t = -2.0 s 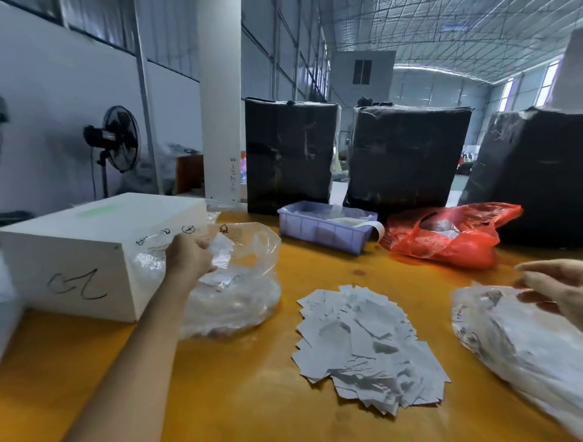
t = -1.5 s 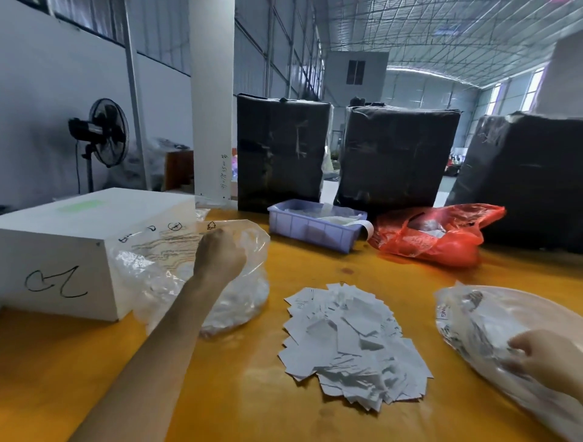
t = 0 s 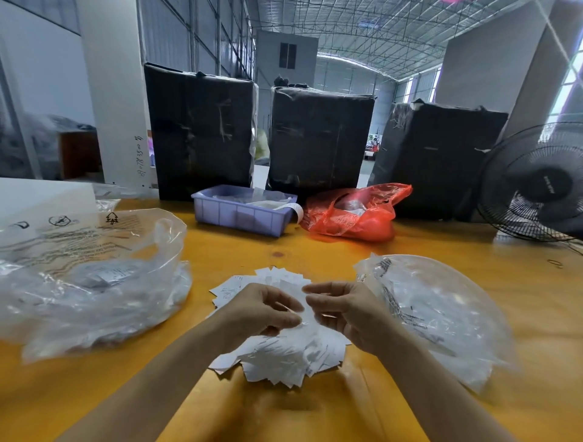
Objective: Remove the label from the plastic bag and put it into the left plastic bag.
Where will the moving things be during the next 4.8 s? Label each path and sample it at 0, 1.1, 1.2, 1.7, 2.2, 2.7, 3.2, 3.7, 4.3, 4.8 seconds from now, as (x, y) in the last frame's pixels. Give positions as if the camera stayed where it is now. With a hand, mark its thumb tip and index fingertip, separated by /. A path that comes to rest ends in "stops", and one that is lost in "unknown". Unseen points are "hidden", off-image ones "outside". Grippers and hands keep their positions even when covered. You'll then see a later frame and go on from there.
small white printed label: hidden hidden hidden (309, 291) (308, 284) (296, 305) (302, 299) (305, 297) (318, 273) (318, 274)
left hand: (304, 322)/(304, 312) (268, 288)/(261, 280) (266, 292)/(260, 280) (279, 274)/(274, 280) (287, 284)/(280, 282) (290, 297)/(272, 281) (300, 291)/(299, 292) (296, 287)/(294, 288) (304, 292)/(298, 292) (307, 293)/(301, 294)
right hand: (306, 304)/(301, 295) (281, 322)/(282, 316) (281, 325)/(284, 311) (313, 299)/(314, 272) (309, 294)/(308, 292) (295, 282)/(284, 301) (292, 295)/(293, 303) (298, 291)/(295, 295) (309, 274)/(313, 271) (310, 275)/(314, 272)

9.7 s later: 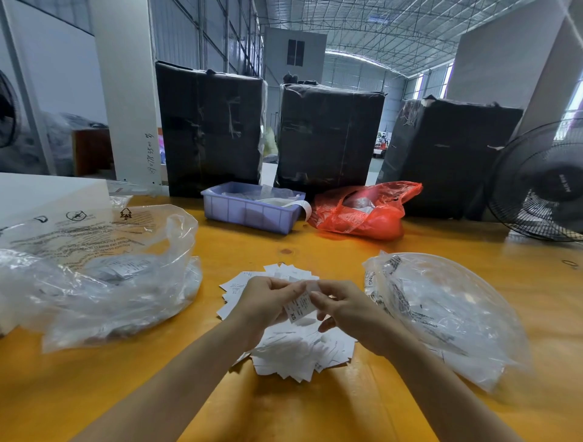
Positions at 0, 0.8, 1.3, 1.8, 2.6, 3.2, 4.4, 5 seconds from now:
small white printed label: (301, 303) (304, 299) (197, 222) (168, 241) (122, 272) stops
left hand: (305, 281)/(309, 290) (309, 278)/(306, 293) (183, 221)/(186, 222) (101, 250)/(92, 245) (291, 315)/(270, 282) (287, 290)/(273, 292) (289, 283)/(288, 289) (275, 288)/(286, 284)
right hand: (307, 293)/(296, 296) (314, 286)/(317, 280) (370, 246)/(368, 241) (408, 304)/(416, 286) (429, 301)/(428, 305) (423, 274)/(428, 273) (451, 244)/(449, 246) (414, 290)/(416, 270)

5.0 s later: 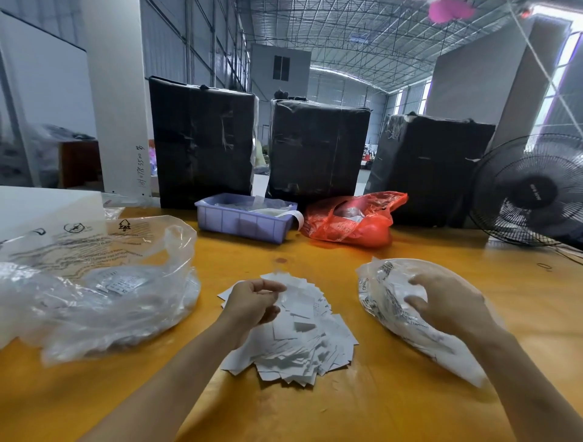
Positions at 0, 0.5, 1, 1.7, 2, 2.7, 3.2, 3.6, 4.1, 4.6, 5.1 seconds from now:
small white printed label: hidden hidden hidden hidden hidden (305, 286) (306, 294) (316, 266) (319, 267) (311, 275) (314, 273)
left hand: (275, 295)/(285, 291) (297, 315)/(299, 288) (299, 280)/(299, 287) (277, 283)/(268, 281) (277, 283)/(279, 290) (282, 285)/(288, 293) (279, 280)/(284, 289) (294, 289)/(298, 297) (297, 296)/(298, 299) (296, 287)/(303, 292) (297, 286)/(302, 293)
right hand: (406, 293)/(407, 275) (301, 318)/(301, 297) (314, 300)/(313, 300) (290, 309)/(293, 285) (309, 281)/(310, 298) (309, 292)/(304, 276) (312, 299)/(310, 295) (309, 262)/(310, 264) (308, 269)/(307, 266) (303, 279)/(303, 278) (305, 276)/(304, 276)

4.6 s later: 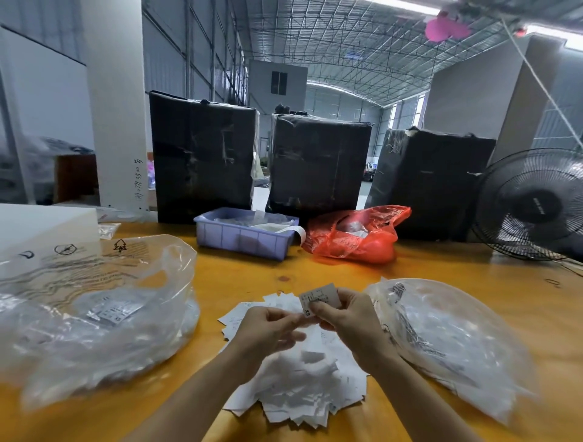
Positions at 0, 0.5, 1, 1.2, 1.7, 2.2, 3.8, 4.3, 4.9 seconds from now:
small white printed label: (320, 299) (323, 297) (323, 296) (324, 295) (320, 300) (318, 316) (286, 305) hidden hidden
left hand: (304, 313)/(311, 317) (305, 312)/(310, 319) (307, 311)/(309, 319) (307, 313)/(308, 318) (303, 305)/(308, 311) (303, 310)/(309, 317) (280, 306)/(278, 301) unknown
right hand: (312, 303)/(311, 302) (313, 301)/(312, 300) (313, 300)/(310, 298) (313, 296)/(310, 295) (307, 304)/(305, 302) (308, 321)/(309, 320) (317, 312)/(321, 302) unknown

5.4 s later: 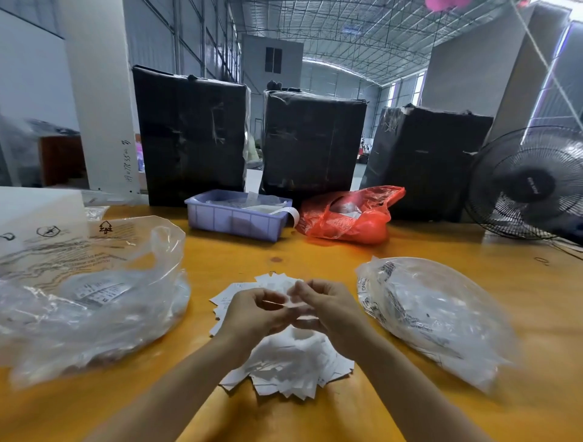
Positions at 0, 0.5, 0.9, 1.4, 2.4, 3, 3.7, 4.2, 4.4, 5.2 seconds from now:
white XXL size label: hidden hidden hidden hidden (304, 274) (295, 290) (310, 280) (309, 283) (306, 291) (285, 310)
left hand: (300, 310)/(288, 303) (279, 321)/(285, 294) (292, 288)/(291, 291) (279, 293)/(267, 286) (292, 304)/(281, 292) (285, 297)/(276, 292) (296, 310)/(287, 294) (293, 305)/(284, 292) (294, 303)/(283, 290) (296, 301)/(288, 298)
right hand: (294, 283)/(287, 295) (295, 292)/(301, 277) (288, 295)/(294, 281) (306, 308)/(308, 312) (310, 274)/(312, 267) (304, 290)/(303, 284) (299, 288)/(310, 276) (299, 293)/(309, 277) (293, 304)/(301, 284) (293, 300)/(302, 289)

